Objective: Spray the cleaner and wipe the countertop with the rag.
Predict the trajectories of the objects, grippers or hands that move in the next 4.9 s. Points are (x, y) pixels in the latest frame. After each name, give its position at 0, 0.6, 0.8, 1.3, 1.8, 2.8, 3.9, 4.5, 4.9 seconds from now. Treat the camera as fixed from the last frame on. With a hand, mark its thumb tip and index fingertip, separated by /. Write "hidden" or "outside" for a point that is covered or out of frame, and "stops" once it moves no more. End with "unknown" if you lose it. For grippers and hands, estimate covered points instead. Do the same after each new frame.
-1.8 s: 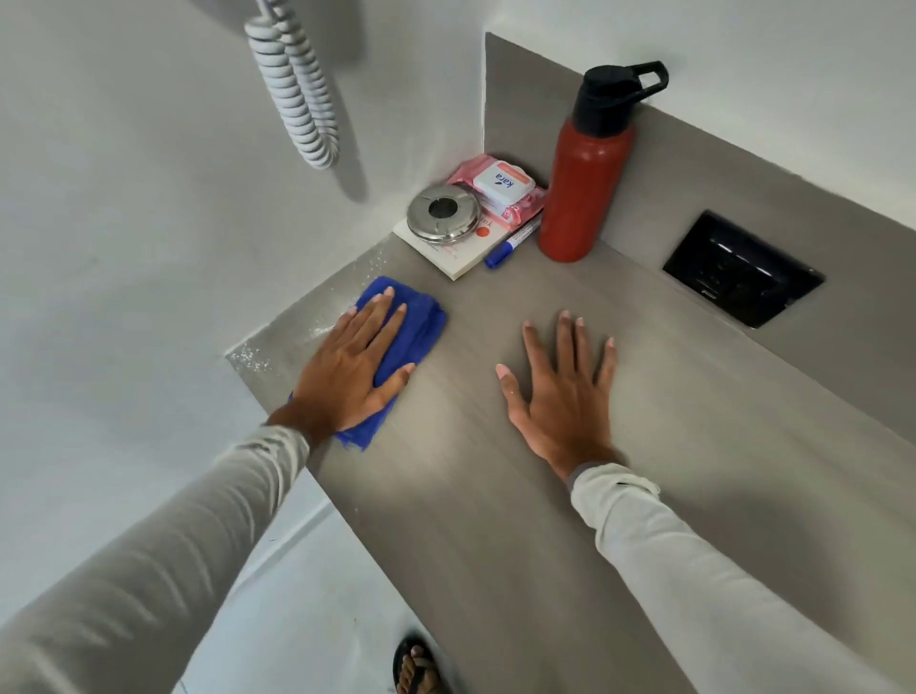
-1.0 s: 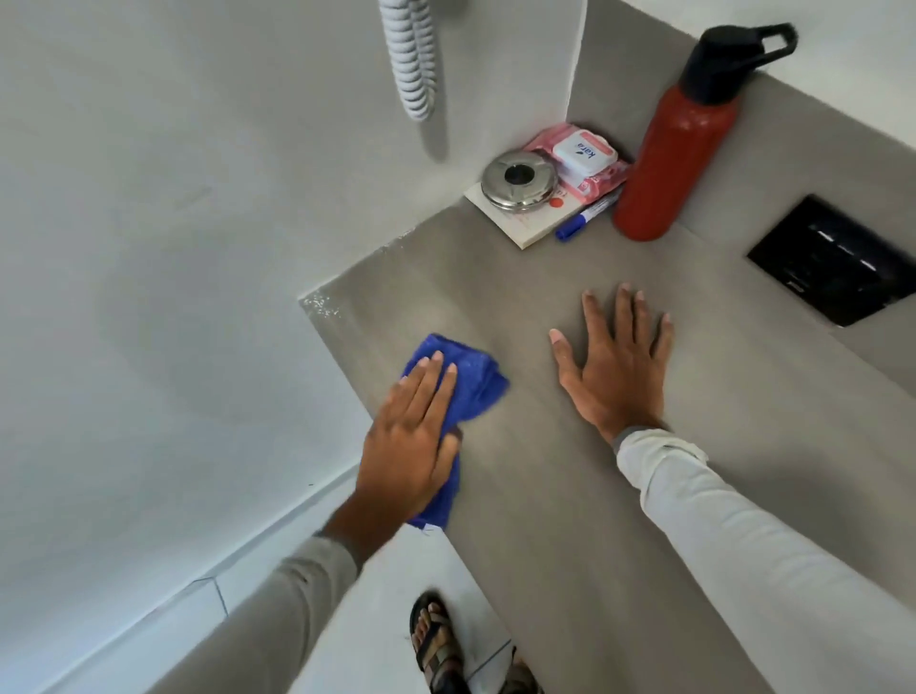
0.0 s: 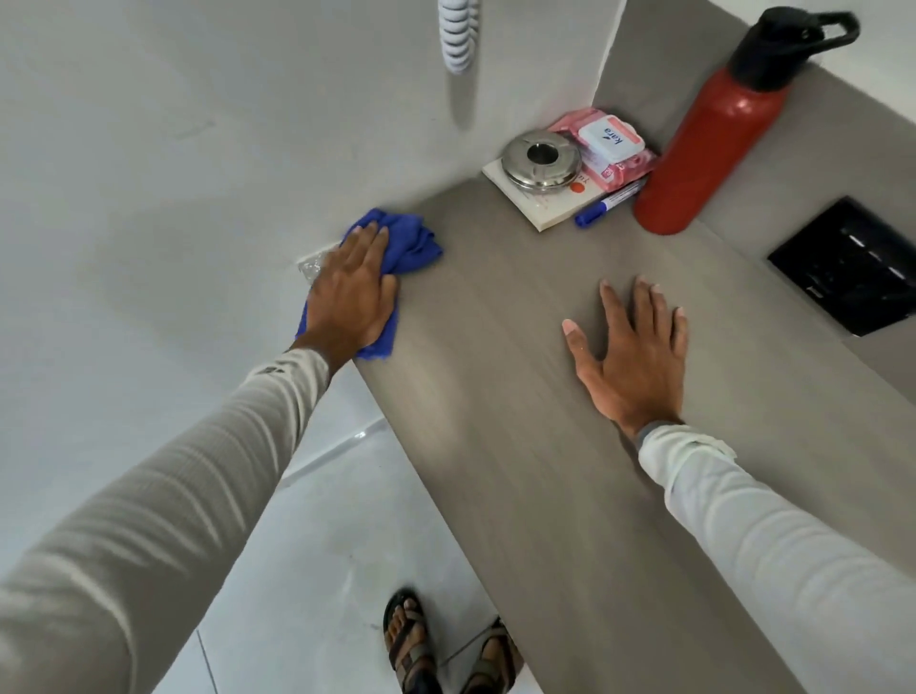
blue cleaning rag: (372, 275) (470, 451) (462, 418) (427, 301) (429, 247) (357, 289) (529, 380) (499, 276) (470, 226)
left hand: (384, 271)/(376, 228) (504, 481)/(505, 422) (448, 446)/(482, 410) (452, 305)/(454, 262) (444, 254)/(439, 210) (384, 284)/(376, 242) (374, 315)/(393, 281) (375, 289)/(378, 251) (376, 291)/(379, 249)
right hand: (576, 323)/(614, 281) (570, 321)/(616, 282) (568, 323)/(614, 283) (567, 323)/(612, 284) (571, 322)/(610, 284) (569, 317)/(613, 283) (488, 370)/(534, 339) (456, 262)/(508, 230) (434, 223)/(463, 177)

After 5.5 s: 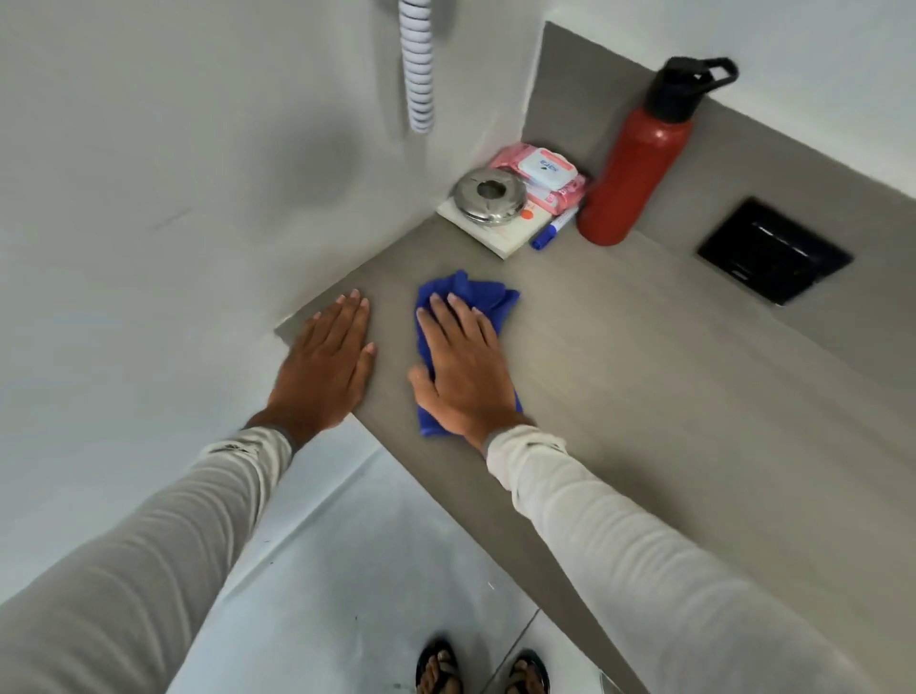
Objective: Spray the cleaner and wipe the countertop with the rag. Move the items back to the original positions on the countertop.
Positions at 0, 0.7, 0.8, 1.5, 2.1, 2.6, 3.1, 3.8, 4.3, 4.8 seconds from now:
blue cleaning rag: (464, 348) (774, 442) (612, 444) outside (849, 636) outside outside outside stops
left hand: (366, 346)/(358, 308) (515, 396)/(503, 350) (493, 385)/(493, 347) (740, 577)/(702, 503) (796, 581)/(750, 538) outside outside outside (629, 436)/(578, 380) (501, 216)/(511, 162)
right hand: (420, 367)/(428, 316) (729, 438)/(775, 402) (580, 468)/(610, 410) outside outside/(893, 645) outside outside outside (698, 416)/(738, 336) (621, 180)/(691, 145)

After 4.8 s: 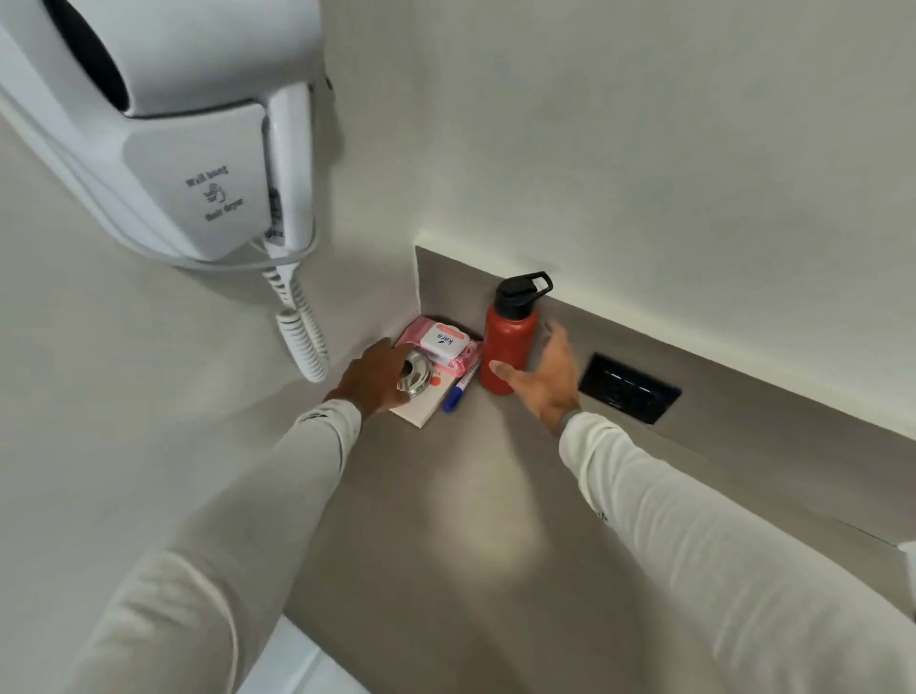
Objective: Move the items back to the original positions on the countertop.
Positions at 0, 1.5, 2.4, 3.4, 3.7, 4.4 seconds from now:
red water bottle with black cap: (510, 339) (869, 525) (854, 520) stops
round steel ashtray: (408, 372) (691, 492) stops
white paperback book: (428, 391) (428, 391) (448, 390) (532, 430) stops
pink wet wipes pack: (441, 343) (441, 343) (441, 343) (514, 386) (452, 391) (424, 361)
white marker with blue cap: (461, 386) (461, 386) (461, 386) (592, 427) stops
left hand: (407, 400)/(409, 352) (719, 543)/(702, 459) (467, 415)/(457, 387) (499, 408)/(521, 369) (462, 401)/(453, 360) (515, 415)/(515, 387)
right hand: (491, 368)/(539, 327) (839, 527)/outside (501, 408)/(509, 381) (526, 455)/(558, 420) (527, 461)/(556, 433) (529, 459)/(557, 432)

